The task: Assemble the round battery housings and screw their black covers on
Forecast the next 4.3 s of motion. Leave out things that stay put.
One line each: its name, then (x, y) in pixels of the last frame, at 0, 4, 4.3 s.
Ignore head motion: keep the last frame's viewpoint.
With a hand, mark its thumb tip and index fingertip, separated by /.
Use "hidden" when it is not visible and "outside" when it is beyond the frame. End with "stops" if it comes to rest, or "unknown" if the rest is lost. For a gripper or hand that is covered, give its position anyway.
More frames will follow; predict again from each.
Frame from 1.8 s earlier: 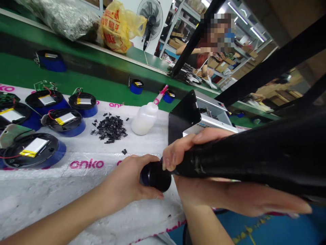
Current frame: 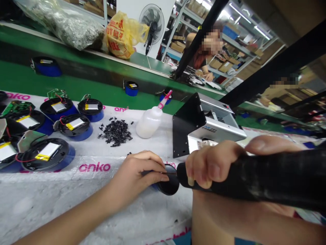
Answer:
black electric screwdriver: (260, 177) (241, 163) (241, 163)
round black cover: (169, 180) (247, 131) (247, 131)
white glue bottle with red nozzle: (149, 122) (149, 122) (158, 126)
left hand: (168, 174)/(172, 180) (162, 143)/(150, 123) (162, 133)/(165, 114)

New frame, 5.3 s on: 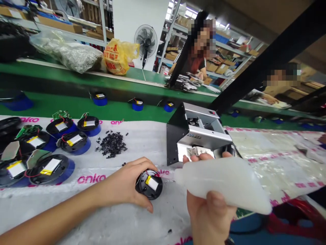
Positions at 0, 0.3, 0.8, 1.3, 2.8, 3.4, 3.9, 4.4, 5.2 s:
round blue battery housing: (149, 184) (149, 185) (150, 184) (149, 185) (146, 182) (147, 182) (144, 183) (144, 181) (142, 183)
white glue bottle with red nozzle: (222, 182) (216, 183) (218, 184) (221, 183) (152, 137) stops
left hand: (154, 210)/(159, 176) (156, 213)/(158, 176) (155, 210)/(158, 176) (155, 212)/(158, 177) (122, 151)/(120, 155) (106, 158)/(113, 159) (130, 169)/(132, 165) (134, 173)/(134, 170) (138, 170)/(137, 168)
right hand: (214, 185)/(228, 157) (205, 181)/(221, 157) (210, 181)/(220, 161) (217, 181)/(224, 161) (137, 189)/(135, 172) (148, 170)/(145, 171) (148, 188)/(142, 175) (148, 190)/(144, 183) (149, 189)/(145, 183)

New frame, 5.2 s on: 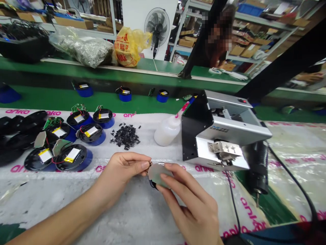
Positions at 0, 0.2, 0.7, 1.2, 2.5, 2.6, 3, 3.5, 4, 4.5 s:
round blue battery housing: (158, 177) (160, 178) (158, 178) (163, 177) (163, 172) (163, 172) (160, 172) (162, 174) stops
left hand: (154, 163)/(152, 161) (155, 162)/(153, 160) (154, 164)/(154, 162) (167, 175)/(171, 157) (170, 168)/(168, 156) (169, 169)/(169, 158) (167, 195)/(171, 160) (167, 188)/(171, 164) (170, 187)/(175, 163) (170, 171)/(172, 161)
right hand: (167, 184)/(162, 177) (168, 187)/(163, 177) (167, 188)/(162, 180) (181, 181)/(170, 162) (175, 185)/(171, 163) (175, 180)/(169, 162) (173, 178)/(164, 169) (175, 179)/(163, 175) (175, 183)/(162, 176) (174, 180)/(166, 169)

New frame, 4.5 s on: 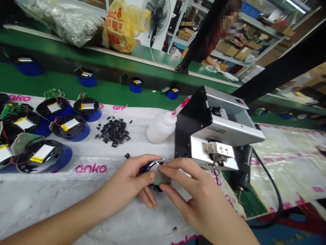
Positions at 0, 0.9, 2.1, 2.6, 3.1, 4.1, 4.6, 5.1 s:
round blue battery housing: (154, 176) (156, 173) hidden (156, 176) (154, 177) (152, 178) (146, 176) (143, 176)
round black cover: hidden hidden (244, 132) (231, 202) (197, 192) (177, 186) (155, 179) (152, 178)
right hand: (165, 181)/(157, 170) (164, 181)/(156, 171) (234, 130)/(234, 122) (218, 207)/(237, 189) (191, 197)/(188, 173) (167, 200)/(180, 168) (157, 193)/(154, 163) (154, 191)/(150, 161)

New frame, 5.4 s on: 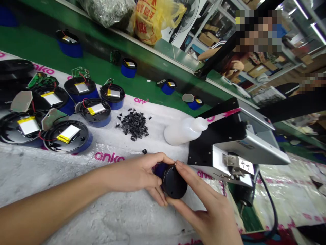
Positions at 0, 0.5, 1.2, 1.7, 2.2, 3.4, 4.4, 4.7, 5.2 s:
black electric screwdriver: (248, 191) (248, 191) (253, 175) hidden hidden hidden hidden hidden hidden
round blue battery housing: (165, 177) (165, 177) (172, 177) (175, 178) (171, 178) (176, 178) (170, 183) (171, 183) (172, 179)
round black cover: (175, 182) (174, 180) (176, 180) (178, 181) (176, 181) (180, 179) (179, 188) (179, 186) (176, 180)
left hand: (167, 182)/(179, 169) (172, 202)/(180, 169) (197, 183)/(171, 163) (200, 185)/(174, 164) (190, 181)/(179, 168) (186, 193)/(183, 168) (183, 212)/(189, 177) (181, 212)/(187, 175) (171, 197)/(181, 155)
right hand: (172, 194)/(177, 166) (175, 194)/(177, 166) (271, 174)/(268, 177) unknown

